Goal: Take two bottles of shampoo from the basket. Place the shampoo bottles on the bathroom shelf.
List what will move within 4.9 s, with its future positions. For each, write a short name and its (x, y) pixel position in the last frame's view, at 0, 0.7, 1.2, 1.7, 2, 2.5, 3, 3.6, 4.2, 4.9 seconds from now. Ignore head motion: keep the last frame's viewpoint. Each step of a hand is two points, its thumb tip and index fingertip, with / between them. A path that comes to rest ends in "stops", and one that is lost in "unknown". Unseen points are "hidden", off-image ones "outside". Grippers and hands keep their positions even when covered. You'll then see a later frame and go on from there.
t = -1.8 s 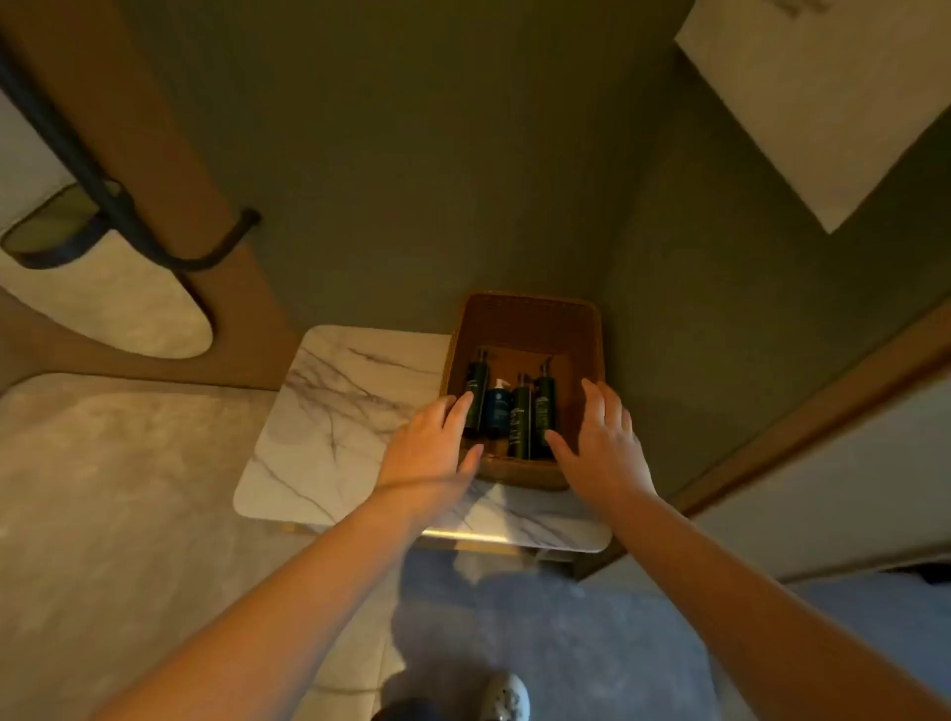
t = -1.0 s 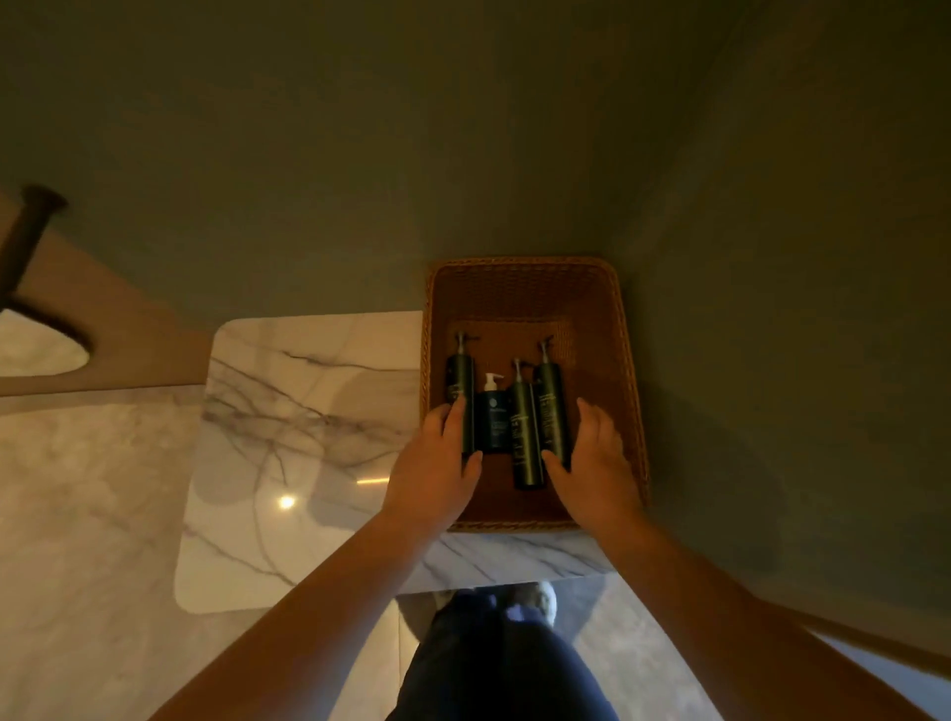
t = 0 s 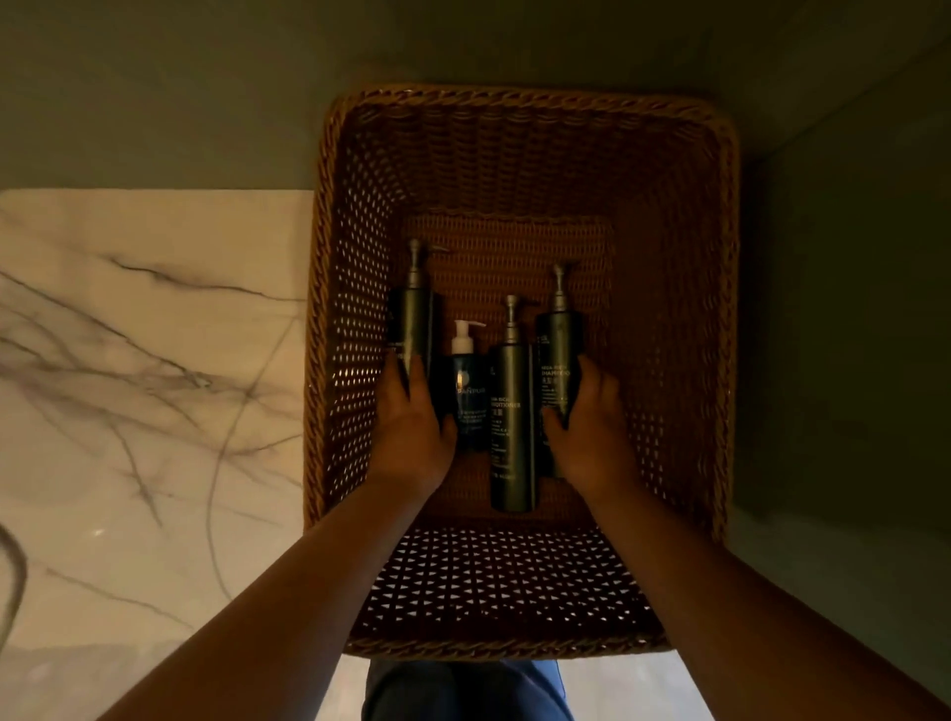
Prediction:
plain dark green pump bottle: (413, 334) (419, 341) (419, 370) (418, 390) (447, 414) hidden hidden hidden hidden hidden
green shampoo pump bottle: (559, 372) (564, 373) (564, 389) (563, 399) (568, 407) hidden hidden hidden hidden hidden
left hand: (447, 410)/(408, 347) (446, 389)/(402, 317) (439, 412)/(392, 351) (439, 429)/(384, 360) (481, 454)/(397, 360) unknown
right hand: (546, 403)/(582, 351) (536, 396)/(572, 359) (536, 408)/(572, 374) (531, 419)/(565, 383) (524, 432)/(568, 377) unknown

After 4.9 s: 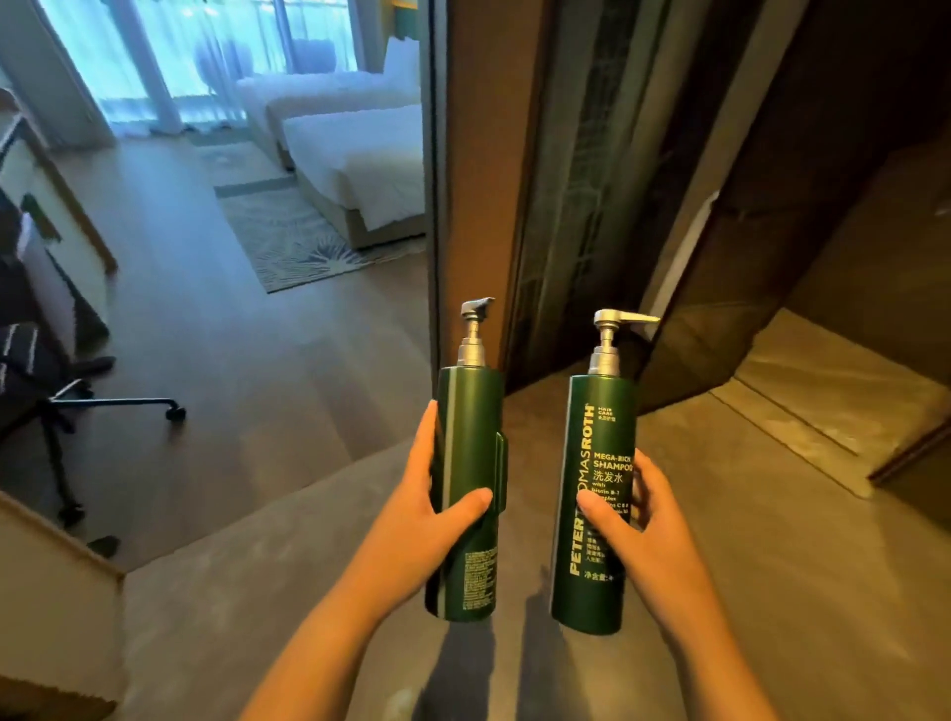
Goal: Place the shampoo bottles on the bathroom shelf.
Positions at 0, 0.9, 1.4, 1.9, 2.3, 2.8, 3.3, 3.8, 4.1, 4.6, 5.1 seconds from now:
plain dark green pump bottle: (467, 476) (654, 328) (860, 303) (888, 283) (883, 240) outside outside outside outside (935, 138) (918, 105)
green shampoo pump bottle: (596, 488) (713, 356) (935, 341) outside outside outside outside outside outside outside (919, 109)
left hand: (492, 487)/(430, 392) (659, 344)/(651, 284) (870, 318)/(860, 260) (897, 294)/(888, 250) (892, 249)/(881, 214) outside outside outside outside (940, 143)/(925, 122) (924, 109)/(907, 89)
right hand: (578, 497)/(610, 434) (693, 365)/(735, 331) (910, 344)/outside (934, 320)/outside (934, 258)/outside outside outside outside outside (947, 146)/outside (919, 114)/(916, 101)

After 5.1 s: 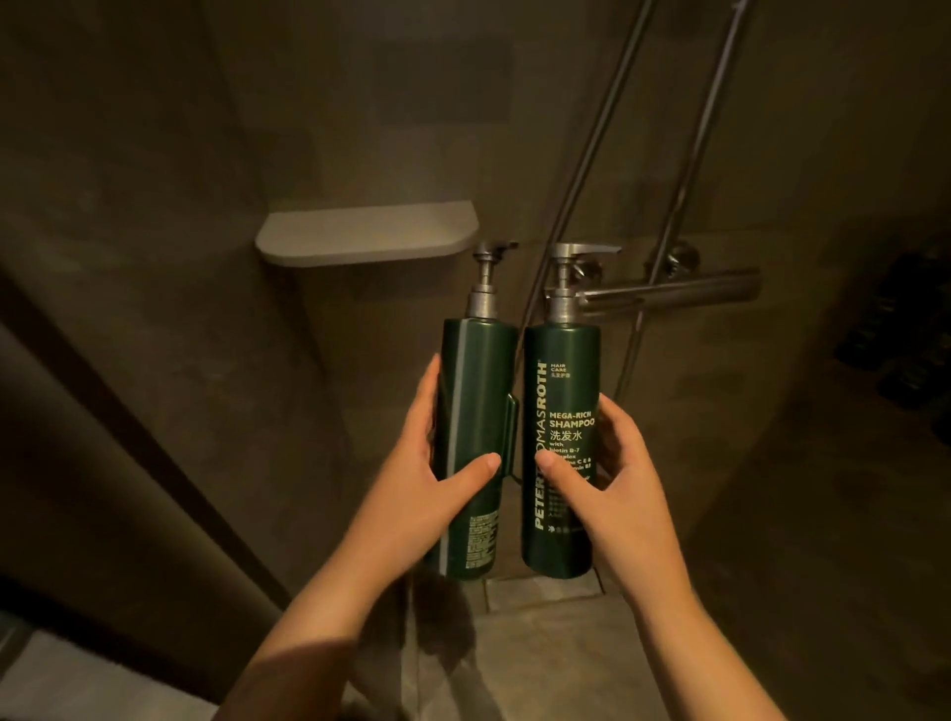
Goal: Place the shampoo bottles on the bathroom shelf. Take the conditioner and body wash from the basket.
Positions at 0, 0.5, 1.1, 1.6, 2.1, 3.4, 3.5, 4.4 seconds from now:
plain dark green pump bottle: (473, 434) (341, 211) (305, 78) (309, 101) (316, 94) (278, 91) (282, 95) (236, 154)
green shampoo pump bottle: (560, 434) (435, 220) (402, 99) (396, 92) (398, 95) (348, 84) (349, 85) (307, 177)
left hand: (506, 458)/(444, 346) (391, 269)/(299, 155) (346, 124)/outside (349, 152)/(242, 57) (354, 224)/(323, 147) (340, 201)/(290, 165) (341, 201)/(290, 167) (192, 543)/(148, 510)
right hand: (536, 458)/(580, 388) (429, 272)/(475, 185) (387, 151)/(421, 65) (372, 153)/(411, 68) (418, 217)/(418, 167) (354, 221)/(343, 154) (354, 219)/(341, 154) (219, 459)/(159, 435)

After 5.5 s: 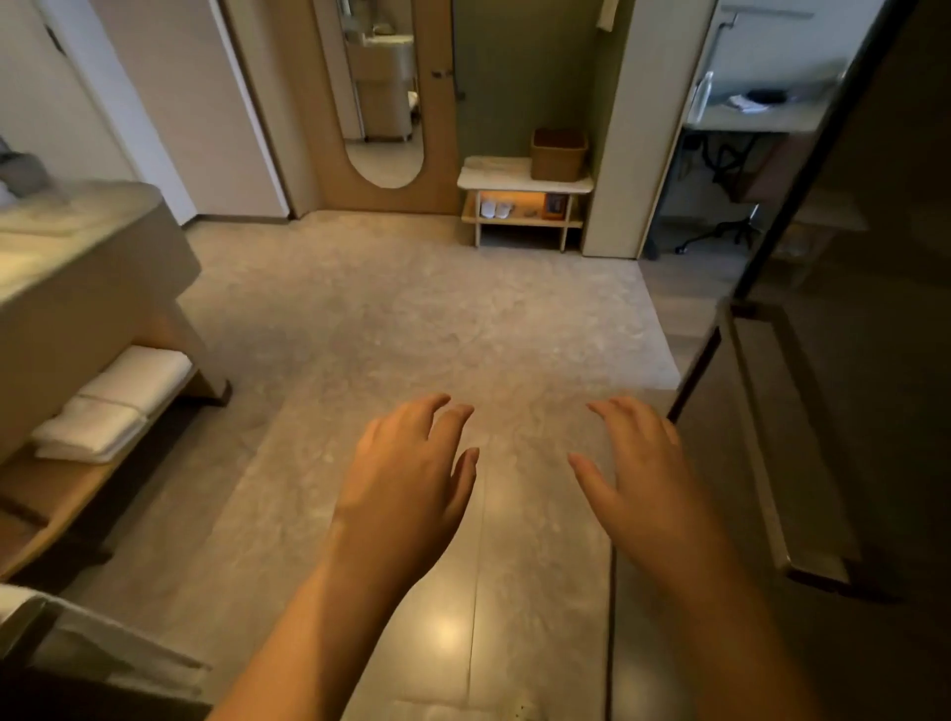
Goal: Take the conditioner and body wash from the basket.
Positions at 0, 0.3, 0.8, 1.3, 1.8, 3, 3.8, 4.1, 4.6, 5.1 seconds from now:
left hand: (472, 451)/(463, 408) (510, 324)/(501, 294) (482, 242)/(476, 230) (474, 182)/(473, 176) (520, 145)/(521, 140) (522, 106)/(523, 104) (531, 92)/(530, 91) (524, 89)/(522, 88) (536, 98)/(536, 96) (550, 110)/(547, 107)
right hand: (571, 449)/(584, 398) (575, 335)/(585, 299) (538, 250)/(550, 226) (518, 185)/(527, 168) (561, 145)/(572, 142) (548, 112)/(554, 108) (552, 99)/(556, 97) (544, 96)/(547, 93) (555, 101)/(558, 101) (563, 115)/(565, 113)

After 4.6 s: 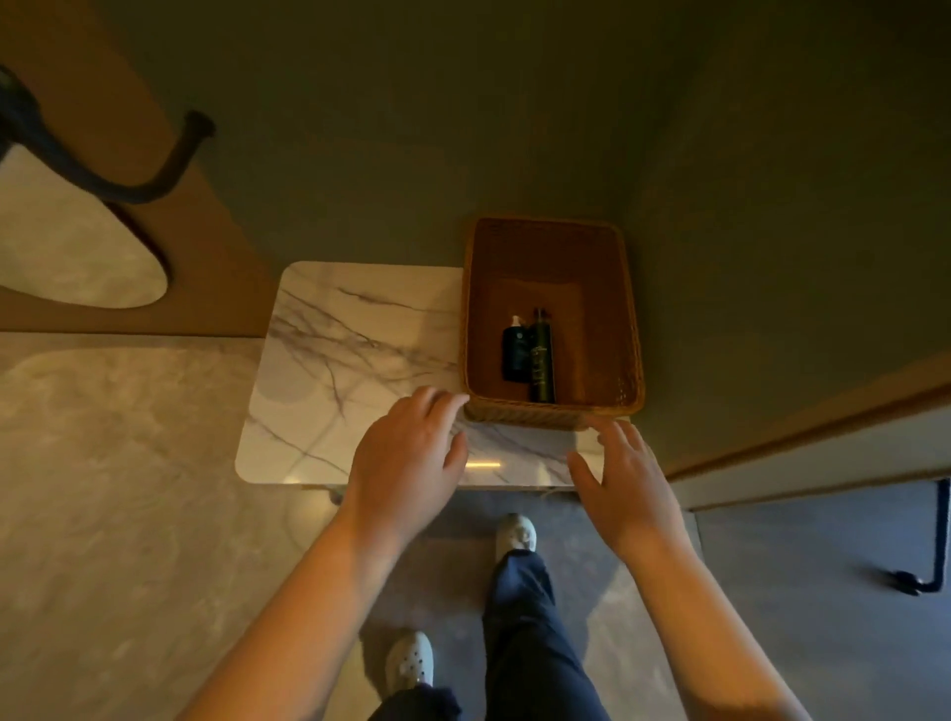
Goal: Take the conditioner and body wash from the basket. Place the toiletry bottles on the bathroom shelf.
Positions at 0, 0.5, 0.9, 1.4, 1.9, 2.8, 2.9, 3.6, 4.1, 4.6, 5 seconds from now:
green conditioner pump bottle: (541, 360) (541, 360) (541, 360) (541, 360) (543, 356) (553, 367) (558, 356) (608, 320) (567, 415) outside hidden
blue body wash pump bottle: (516, 352) (516, 352) (516, 352) (516, 352) (519, 344) (509, 350) (511, 341) (527, 280) (516, 323) (728, 649) hidden
left hand: (462, 438)/(465, 400) (530, 327)/(519, 294) (526, 337)/(514, 310) (526, 351)/(516, 324) (529, 352)/(513, 320) (523, 361)/(494, 325) (527, 353)/(496, 313) (552, 302)/(507, 229) (525, 361)/(514, 245) (692, 704)/(815, 586) unknown
right hand: (569, 447)/(581, 407) (580, 324)/(586, 297) (557, 341)/(559, 320) (539, 355)/(550, 332) (534, 357)/(557, 331) (535, 371)/(556, 352) (540, 361)/(558, 343) (579, 331)/(603, 284) (532, 406)/(605, 359) outside unknown

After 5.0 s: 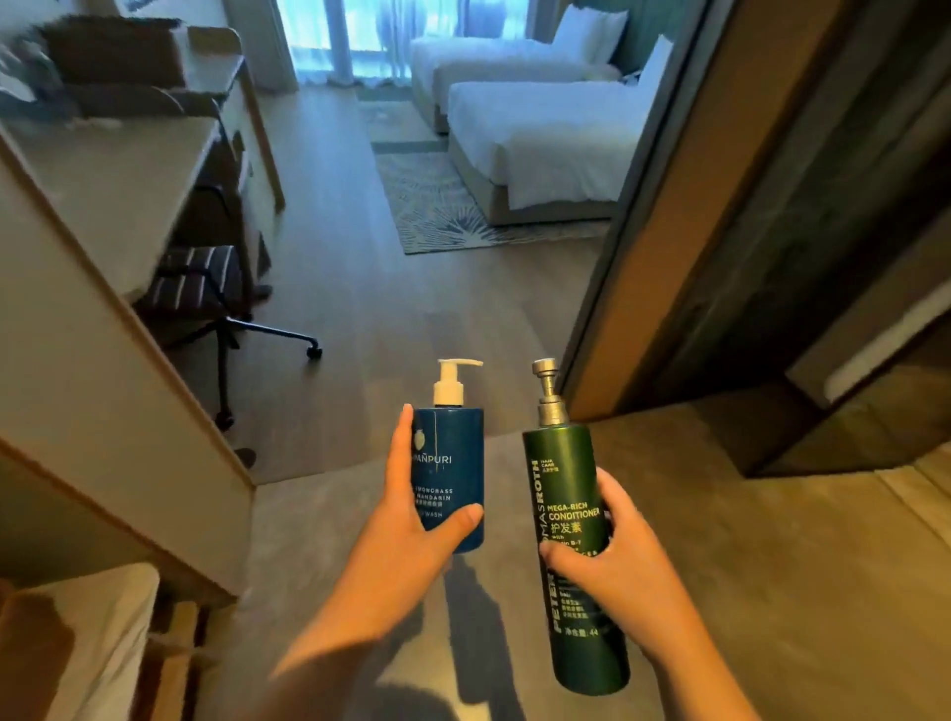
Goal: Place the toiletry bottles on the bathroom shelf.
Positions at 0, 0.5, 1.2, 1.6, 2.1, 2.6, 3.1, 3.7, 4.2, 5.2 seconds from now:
green conditioner pump bottle: (572, 541) outside outside outside outside outside outside outside outside outside
blue body wash pump bottle: (447, 470) (850, 462) outside outside outside outside outside outside outside outside
left hand: (478, 504)/(402, 403) (865, 507)/(827, 386) outside outside outside outside outside outside outside outside
right hand: (532, 551)/(562, 459) (907, 571)/outside outside outside outside outside outside outside outside outside

